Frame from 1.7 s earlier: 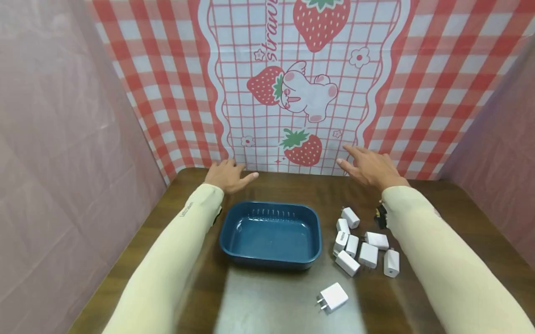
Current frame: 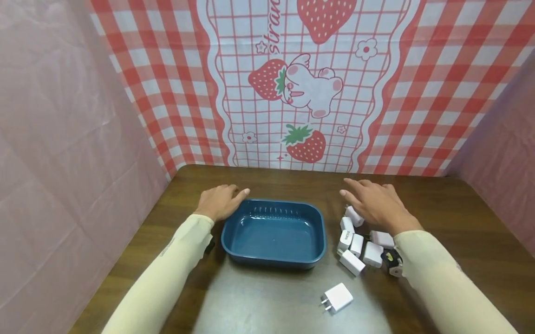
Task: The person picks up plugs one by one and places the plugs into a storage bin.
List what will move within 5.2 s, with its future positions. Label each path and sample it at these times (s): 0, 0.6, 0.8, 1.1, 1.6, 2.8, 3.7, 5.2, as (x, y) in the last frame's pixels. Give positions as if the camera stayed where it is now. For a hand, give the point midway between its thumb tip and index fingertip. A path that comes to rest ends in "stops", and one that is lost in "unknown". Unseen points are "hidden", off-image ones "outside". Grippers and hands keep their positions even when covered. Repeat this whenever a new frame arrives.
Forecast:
white charger plug: (397, 264) (397, 264) (397, 264) hidden hidden (398, 259) (402, 258) (361, 221)
left hand: (248, 190) (246, 201) (248, 202) (251, 205) (251, 204) (241, 203) stops
right hand: (347, 187) (353, 205) (356, 211) (363, 225) (372, 240) (397, 252) (401, 251) (364, 214)

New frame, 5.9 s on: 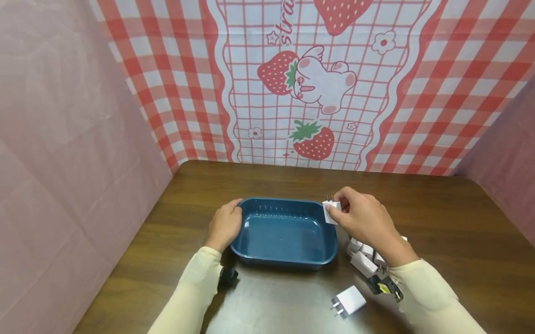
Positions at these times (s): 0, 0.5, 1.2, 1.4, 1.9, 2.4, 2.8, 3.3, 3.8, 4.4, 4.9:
white charger plug: (332, 212) (310, 211) (275, 208) (269, 209) (255, 220) (254, 225) stops
right hand: (335, 207) (312, 205) (276, 200) (270, 203) (258, 211) (256, 210) (272, 202) (296, 195) (337, 201) (364, 217) (391, 231)

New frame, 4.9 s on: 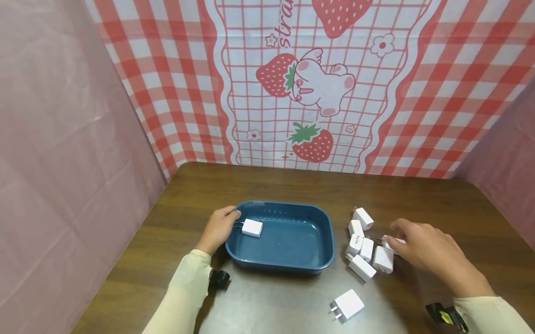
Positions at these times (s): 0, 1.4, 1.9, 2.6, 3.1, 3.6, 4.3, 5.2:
white charger plug: (393, 243) (391, 240) (389, 233) (370, 220) (346, 217) (316, 217) (284, 226) (254, 230)
right hand: (390, 234) (396, 241) (394, 234) (373, 221) (350, 217) (319, 218) (288, 227) (259, 231)

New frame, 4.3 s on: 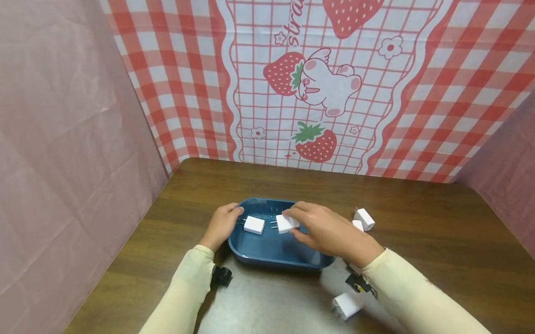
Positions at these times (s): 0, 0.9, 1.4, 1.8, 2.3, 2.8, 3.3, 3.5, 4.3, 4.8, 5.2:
white charger plug: (287, 224) (256, 228) (244, 236) (253, 245) (260, 243) stops
right hand: (291, 225) (261, 228) (251, 234) (250, 232) (267, 220) (304, 214) (344, 221) (354, 229) (376, 250) (382, 257) (384, 258)

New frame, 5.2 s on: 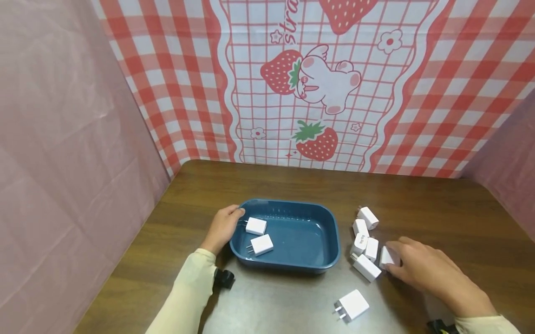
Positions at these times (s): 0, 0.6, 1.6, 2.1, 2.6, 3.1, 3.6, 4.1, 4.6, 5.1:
white charger plug: (389, 257) (391, 258) (389, 240) (366, 239) (343, 231) (317, 227) (298, 219) (282, 220) (277, 221) (277, 223)
right hand: (388, 257) (392, 259) (393, 242) (370, 239) (346, 232) (321, 228) (300, 222) (284, 222) (278, 223) (278, 216)

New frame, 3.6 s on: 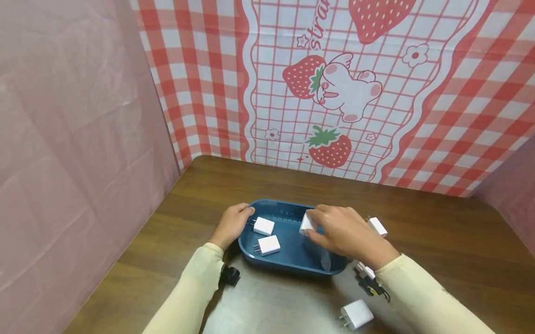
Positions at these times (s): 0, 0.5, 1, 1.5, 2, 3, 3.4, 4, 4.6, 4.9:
white charger plug: (308, 224) (291, 223) (285, 223) stops
right hand: (309, 226) (293, 225) (287, 225) (287, 219) (306, 213) (363, 226) (377, 240) (380, 269) (376, 278) (376, 278)

